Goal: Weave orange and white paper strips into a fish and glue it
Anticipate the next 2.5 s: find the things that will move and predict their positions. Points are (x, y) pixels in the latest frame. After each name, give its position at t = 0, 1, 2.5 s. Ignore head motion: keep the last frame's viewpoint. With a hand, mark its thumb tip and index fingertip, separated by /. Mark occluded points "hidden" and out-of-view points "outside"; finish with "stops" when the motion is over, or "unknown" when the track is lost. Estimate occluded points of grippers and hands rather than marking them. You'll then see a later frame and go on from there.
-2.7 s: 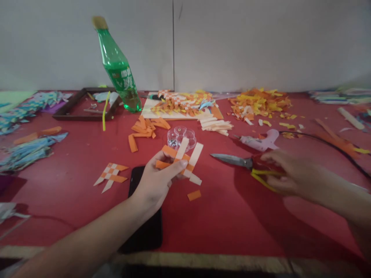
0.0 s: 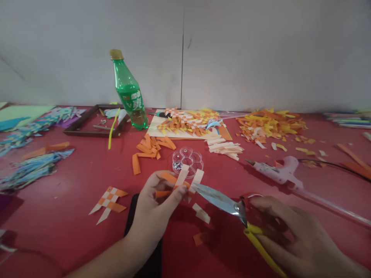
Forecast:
orange and white woven paper fish: (184, 191) (185, 196) (187, 199)
left hand: (184, 185)/(176, 188) (190, 193)/(176, 190) (189, 195)/(175, 195)

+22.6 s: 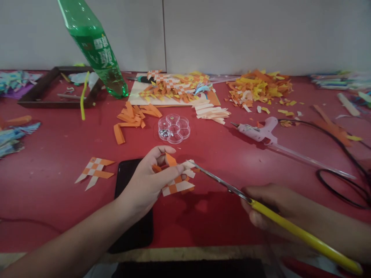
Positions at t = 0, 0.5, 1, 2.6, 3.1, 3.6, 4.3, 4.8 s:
orange and white woven paper fish: (176, 177) (175, 176) (176, 178) (184, 191) (182, 186) (176, 169) (184, 160) (188, 170)
scissors with yellow and red handles: (247, 199) (244, 196) (247, 199) hidden (250, 177) (244, 169) stops
left hand: (186, 164)/(174, 154) (185, 163)/(173, 152) (188, 167)/(174, 155) (200, 177)/(192, 165) (197, 172)/(185, 167) (175, 166)/(167, 143) (184, 163)/(172, 147) (186, 165)/(179, 159)

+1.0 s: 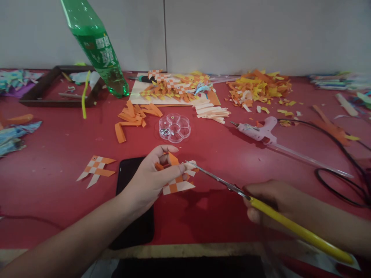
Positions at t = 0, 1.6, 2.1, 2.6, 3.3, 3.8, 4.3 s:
orange and white woven paper fish: (176, 176) (184, 188) (182, 183) (176, 167) (185, 158) (189, 168) (189, 170)
scissors with yellow and red handles: (247, 197) hidden (249, 176) (244, 167) stops
pink hot glue gun: (259, 132) (259, 132) (259, 132) (259, 132) (259, 132) (258, 133) (299, 102)
left hand: (189, 165)/(175, 153) (200, 174)/(192, 163) (197, 170)/(186, 165) (176, 164)/(168, 142) (185, 160)/(173, 145) (186, 163)/(179, 157) (187, 164)/(186, 162)

